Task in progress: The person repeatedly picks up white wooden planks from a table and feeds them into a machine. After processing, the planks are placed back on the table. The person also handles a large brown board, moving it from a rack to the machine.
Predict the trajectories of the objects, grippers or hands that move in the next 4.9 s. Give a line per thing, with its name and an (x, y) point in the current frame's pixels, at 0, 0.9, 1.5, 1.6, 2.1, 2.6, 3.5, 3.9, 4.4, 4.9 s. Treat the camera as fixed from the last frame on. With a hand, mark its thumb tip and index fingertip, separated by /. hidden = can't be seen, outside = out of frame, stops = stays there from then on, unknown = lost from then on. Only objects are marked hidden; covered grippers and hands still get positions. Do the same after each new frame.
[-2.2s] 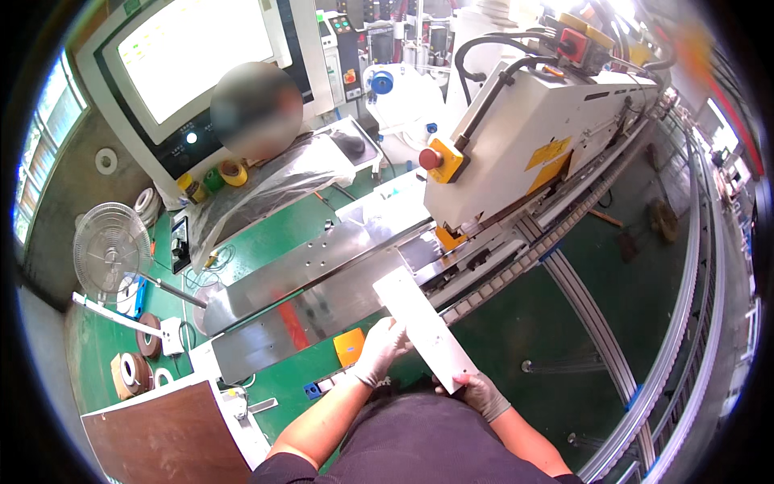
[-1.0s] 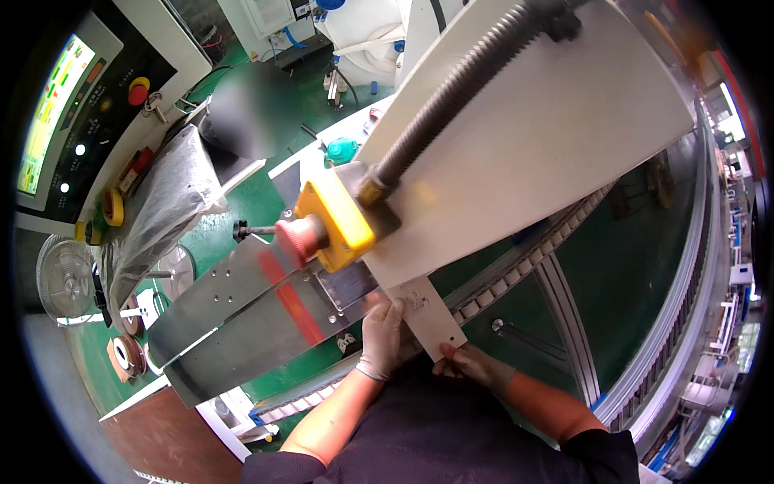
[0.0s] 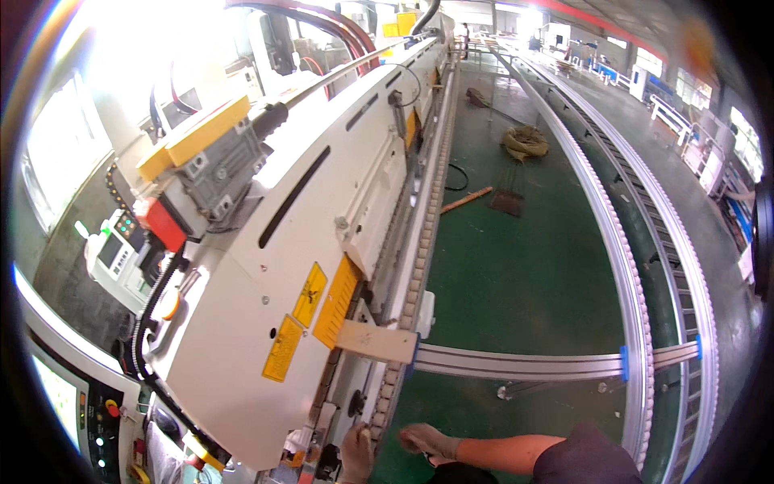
left hand: (367, 430)/(366, 427) outside outside unknown
right hand: (401, 435)/(397, 434) outside unknown

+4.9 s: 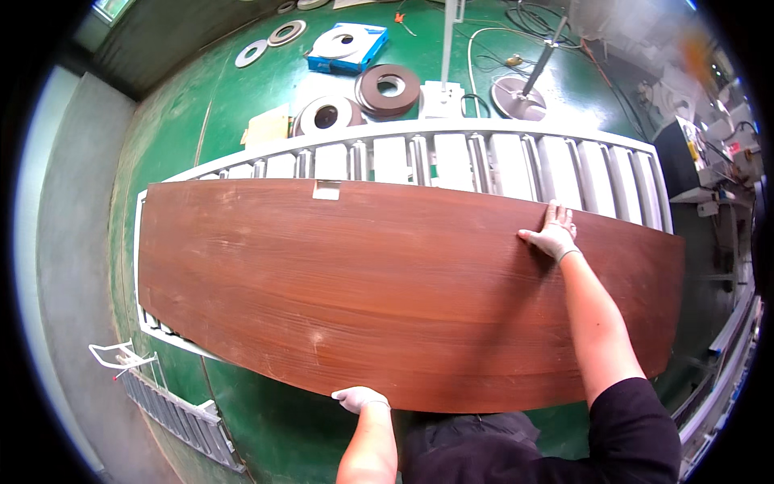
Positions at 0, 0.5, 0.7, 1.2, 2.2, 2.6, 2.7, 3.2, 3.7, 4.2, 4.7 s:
large brown board: (393, 296) (372, 296) (378, 298) (381, 315) outside hidden hidden hidden (692, 434) (713, 375) (709, 346)
left hand: (333, 396)/(347, 393) (337, 397)/(351, 394) (338, 395)/(351, 390) (308, 393)/(322, 385) unknown
right hand: (522, 235)/(555, 202) (537, 195)/(553, 202) (538, 189)/(549, 199) (545, 225)/(556, 232) outside unknown

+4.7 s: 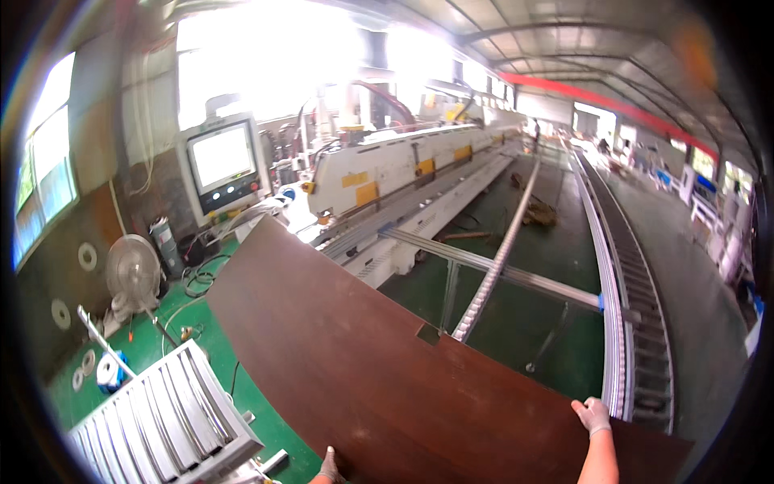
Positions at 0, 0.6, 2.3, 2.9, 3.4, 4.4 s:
large brown board: (405, 399) (483, 393) (384, 297) (338, 255) (272, 233) (299, 261)
left hand: (328, 448)/(347, 447) (371, 431)/(380, 432) (297, 349)/(295, 359) (269, 316)/(251, 310) (246, 290)/(243, 282) (248, 281)/(247, 273)
right hand: (571, 404)/(583, 409) (573, 391)/(585, 396) (536, 352)/(545, 346) (547, 357)/(557, 357) (463, 408)/(484, 409) (422, 465)/(444, 466)

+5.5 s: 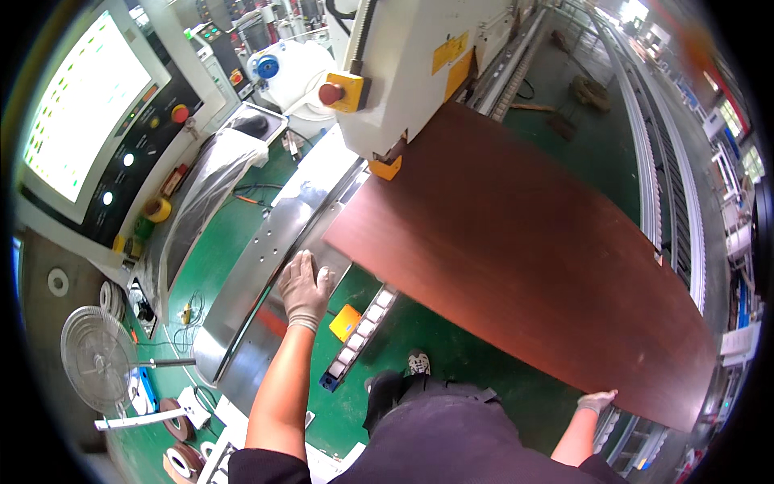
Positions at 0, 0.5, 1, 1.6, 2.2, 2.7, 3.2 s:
large brown board: (550, 266) (198, 348) stops
left hand: (326, 270)/(307, 252) (289, 366)/(263, 336) (268, 389)/(250, 371) (272, 388)/(250, 371) (270, 388)/(248, 372) (170, 342)/(150, 334) (167, 329)/(148, 327)
right hand: (606, 397)/(607, 387) (459, 294)/(457, 291) (376, 258)/(387, 253) (379, 255)/(388, 252) (375, 256)/(383, 254) (382, 260)/(388, 259) (383, 258)/(388, 259)

